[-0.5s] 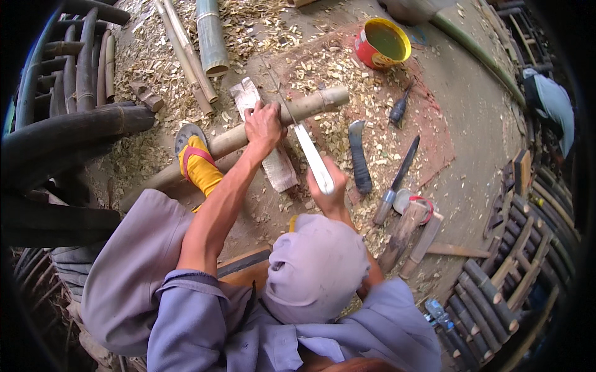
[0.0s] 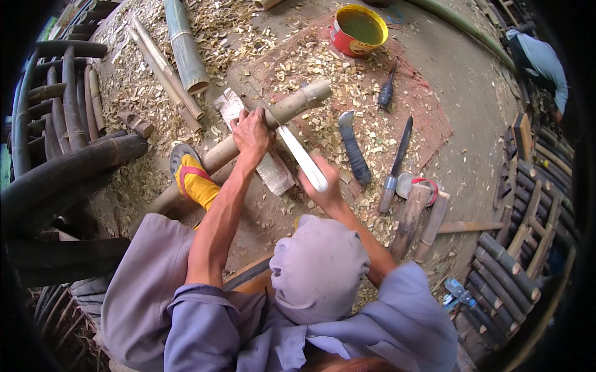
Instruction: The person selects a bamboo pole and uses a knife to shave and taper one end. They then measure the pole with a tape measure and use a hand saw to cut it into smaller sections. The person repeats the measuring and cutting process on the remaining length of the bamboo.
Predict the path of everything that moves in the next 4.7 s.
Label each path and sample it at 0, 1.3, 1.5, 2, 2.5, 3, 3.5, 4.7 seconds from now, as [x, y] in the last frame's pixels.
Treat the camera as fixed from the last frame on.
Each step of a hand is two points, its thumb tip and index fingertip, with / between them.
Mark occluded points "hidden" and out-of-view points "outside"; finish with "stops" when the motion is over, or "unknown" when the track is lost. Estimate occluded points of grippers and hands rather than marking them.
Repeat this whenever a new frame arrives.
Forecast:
hand saw with white handle: [282, 132] [322, 191] [297, 148] [257, 131] [327, 196] [325, 201] [323, 199] [293, 150]
right hand: [305, 183]/[307, 169] [351, 250]/[356, 237] [320, 195]/[322, 183] [301, 162]/[297, 135] [353, 256]/[357, 235] [357, 264]/[355, 242] [349, 255]/[352, 234] [323, 198]/[323, 179]

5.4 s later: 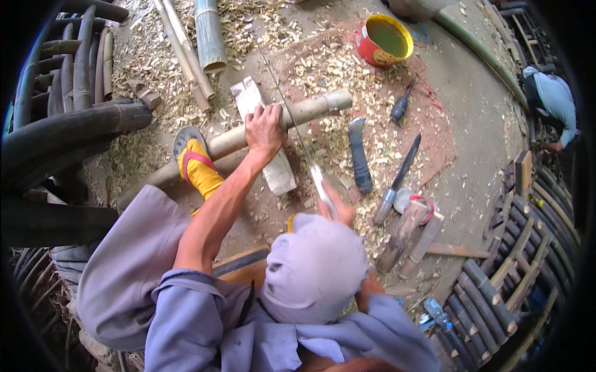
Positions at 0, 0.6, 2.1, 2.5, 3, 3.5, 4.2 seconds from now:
hand saw with white handle: [305, 153] [340, 158] [452, 225] stops
long pale bamboo pole: [229, 142] [224, 143] [204, 137] [221, 130] [230, 143] [224, 146] [214, 149]
short bamboo offcut: hidden [319, 107] [304, 95] [281, 154] [415, 73] hidden hidden
left hand: [279, 127]/[278, 110] [276, 124]/[275, 113] [292, 109]/[274, 79] [326, 99]/[311, 68] [221, 155]/[208, 138] [206, 161]/[208, 161] [221, 150]/[227, 144]
right hand: [322, 206]/[326, 186] [339, 188]/[350, 169] [304, 107]/[313, 85] [283, 169]/[286, 136] [429, 79]/[447, 68] [335, 110]/[328, 71] [334, 197]/[331, 161]

